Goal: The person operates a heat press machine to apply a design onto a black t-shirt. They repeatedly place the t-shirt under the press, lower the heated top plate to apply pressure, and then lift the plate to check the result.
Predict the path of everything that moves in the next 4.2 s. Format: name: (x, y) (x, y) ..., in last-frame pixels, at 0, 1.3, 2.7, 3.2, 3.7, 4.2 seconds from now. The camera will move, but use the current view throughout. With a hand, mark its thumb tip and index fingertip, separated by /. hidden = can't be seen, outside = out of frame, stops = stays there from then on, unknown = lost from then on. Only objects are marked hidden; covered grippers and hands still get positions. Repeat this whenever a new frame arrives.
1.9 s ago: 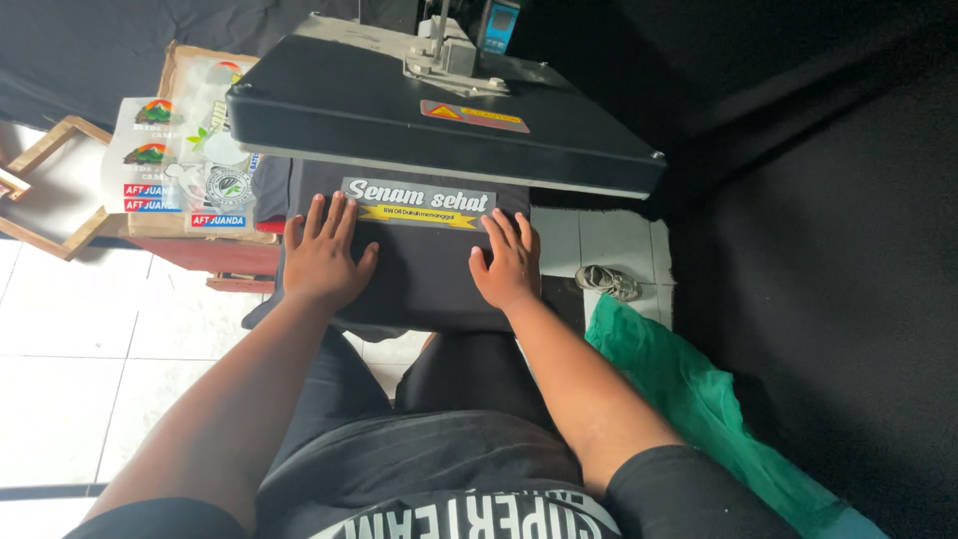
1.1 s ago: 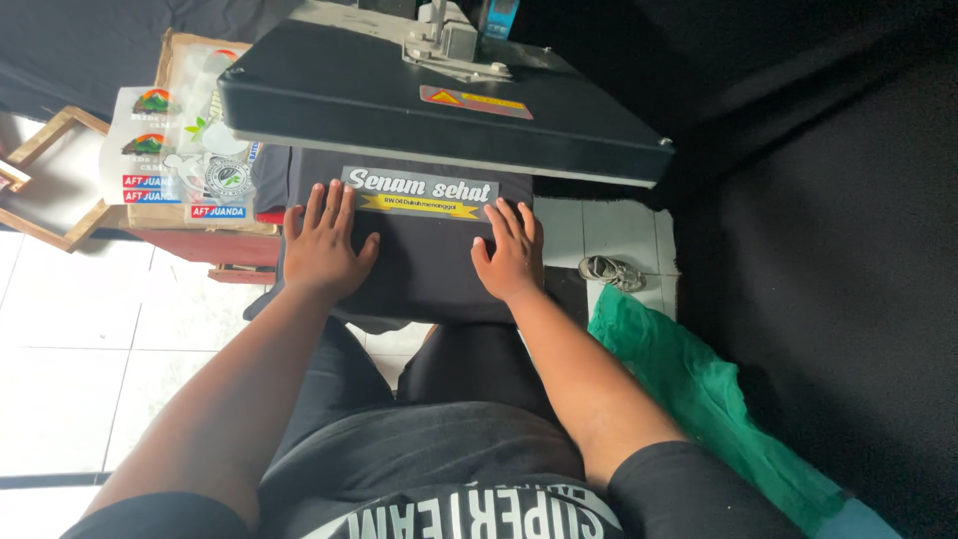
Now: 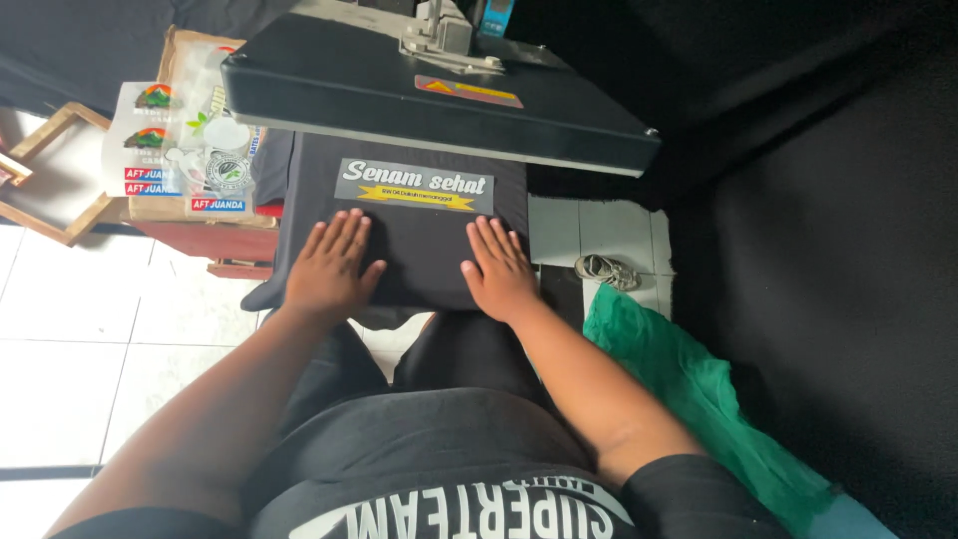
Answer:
black heat press top plate with lever handle: (440, 78) (440, 78) (440, 78) (440, 78) (458, 76) (431, 156)
left hand: (384, 269)/(365, 220) (386, 275)/(374, 227) (361, 219)/(291, 170) (252, 252)/(231, 226) (250, 9)/(223, 45) (309, 155)/(268, 202)
right hand: (465, 267)/(471, 227) (453, 278)/(457, 235) (510, 224)/(539, 196) (569, 274)/(569, 261) (633, 102)/(635, 125) (590, 201)/(600, 212)

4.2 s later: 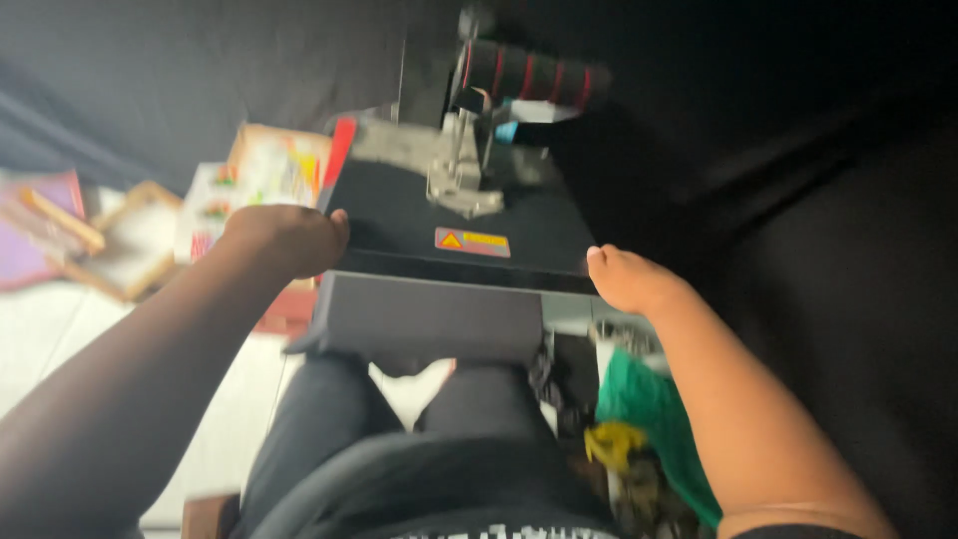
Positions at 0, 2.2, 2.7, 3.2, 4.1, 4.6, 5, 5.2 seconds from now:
black heat press top plate with lever handle: (457, 207) (446, 230) stops
left hand: (359, 202)/(319, 241) (883, 120)/(858, 93) unknown
right hand: (594, 246)/(605, 257) (507, 271)/(512, 241) (501, 270)/(506, 239) (504, 274)/(509, 245) (493, 284)/(498, 248) (495, 285)/(500, 249) (491, 260)/(493, 227) (492, 252)/(497, 224)

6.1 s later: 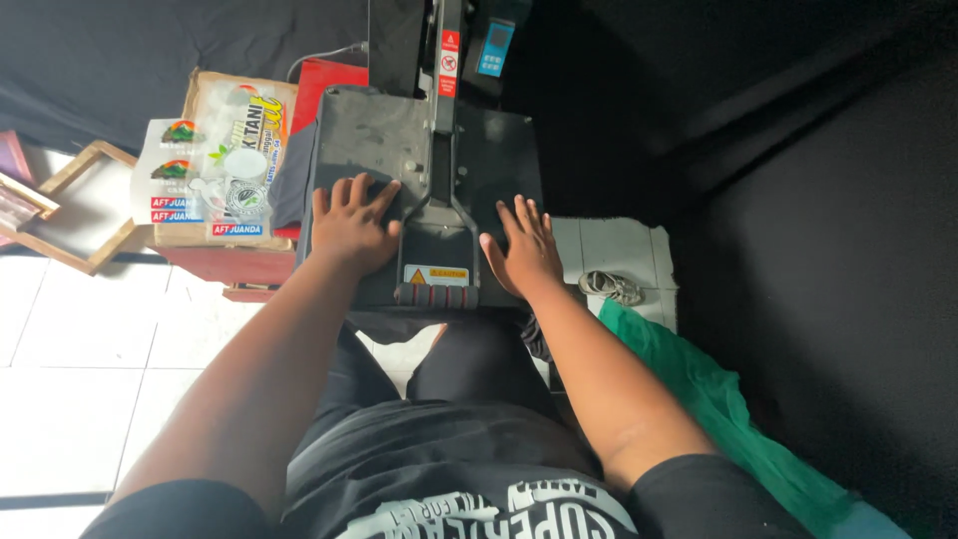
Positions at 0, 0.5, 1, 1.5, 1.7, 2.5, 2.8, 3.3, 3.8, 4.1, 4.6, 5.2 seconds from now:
left hand: (398, 220)/(392, 184) (388, 218)/(339, 184) (400, 239)/(371, 192) (411, 241)/(372, 182) (413, 242)/(378, 178) (415, 244)/(387, 183) (414, 241)/(394, 198) (412, 243)/(393, 193) (411, 244)/(390, 181) (413, 241)/(398, 198) (411, 241)/(385, 176) (408, 238)/(377, 174)
right hand: (481, 236)/(498, 204) (484, 234)/(499, 202) (478, 243)/(488, 201) (475, 251)/(495, 194) (477, 252)/(497, 192) (478, 252)/(482, 198) (477, 252)/(473, 209) (473, 250)/(474, 206) (477, 248)/(485, 193) (478, 248)/(473, 207) (480, 247)/(486, 193) (480, 243)/(494, 190)

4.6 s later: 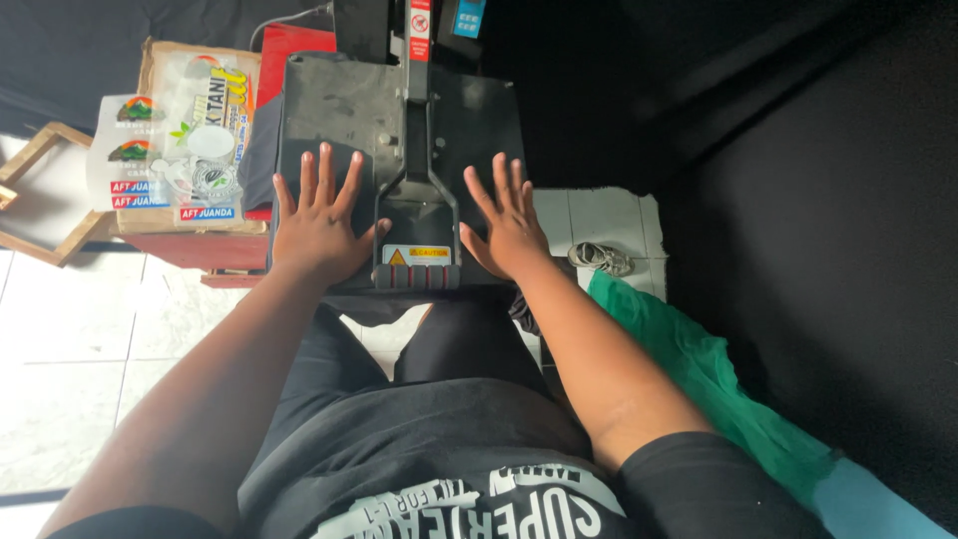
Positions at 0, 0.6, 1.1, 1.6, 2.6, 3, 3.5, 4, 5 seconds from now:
left hand: (389, 226)/(357, 157) (385, 222)/(348, 154) (386, 232)/(371, 181) (385, 234)/(368, 178) (383, 231)/(371, 176) (385, 232)/(367, 172) (385, 232)/(369, 172) (387, 227)/(373, 181) (386, 229)/(370, 173)
right hand: (463, 229)/(467, 171) (463, 224)/(475, 167) (460, 236)/(454, 189) (462, 235)/(461, 183) (462, 233)/(457, 183) (463, 235)/(461, 180) (462, 228)/(470, 167) (461, 235)/(453, 188) (464, 230)/(461, 177)

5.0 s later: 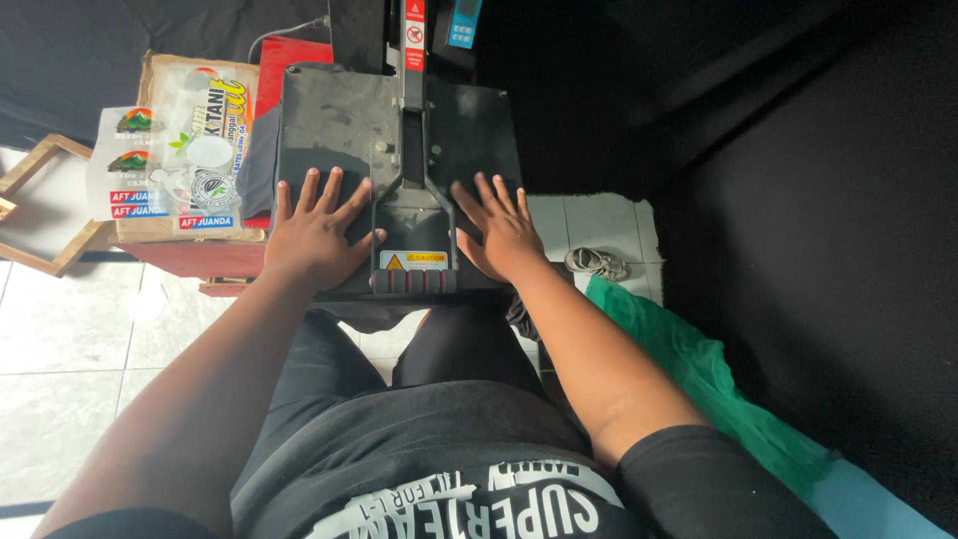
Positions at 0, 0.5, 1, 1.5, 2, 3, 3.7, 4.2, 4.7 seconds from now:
left hand: (383, 233)/(367, 179) (384, 233)/(368, 186) (382, 234)/(359, 167) (383, 233)/(366, 179) (384, 233)/(367, 183) (384, 233)/(369, 186) (376, 207)/(357, 168) (349, 224)/(324, 216) (371, 356)/(483, 320)
right hand: (460, 234)/(456, 182) (459, 236)/(451, 192) (459, 232)/(471, 171) (459, 234)/(451, 190) (459, 235)/(450, 193) (484, 207)/(499, 177) (458, 236)/(481, 198) (461, 235)/(483, 198) (458, 228)/(478, 191)

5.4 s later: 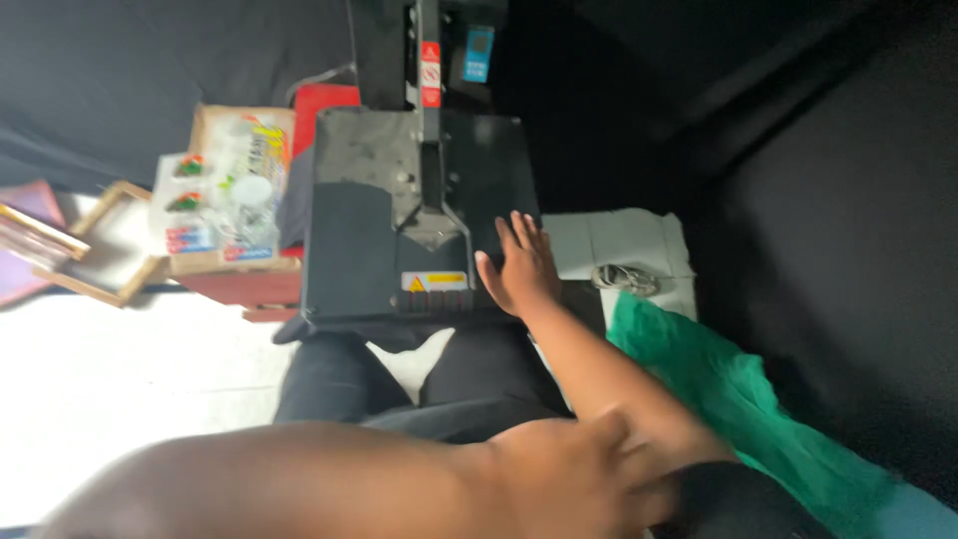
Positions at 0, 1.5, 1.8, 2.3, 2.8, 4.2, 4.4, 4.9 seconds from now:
left hand: (616, 524)/(666, 507) (405, 258)/(385, 215) (405, 258)/(385, 216) (406, 257)/(386, 216) (404, 256)/(385, 212) (408, 257)/(387, 214) (406, 258)/(386, 215) (405, 259)/(386, 228)
right hand: (482, 257)/(498, 221) (502, 219)/(504, 192) (497, 263)/(516, 229) (564, 259)/(582, 255) (708, 441)/(720, 460) (530, 396)/(525, 373) (527, 389)/(526, 371) (442, 310)/(452, 293)

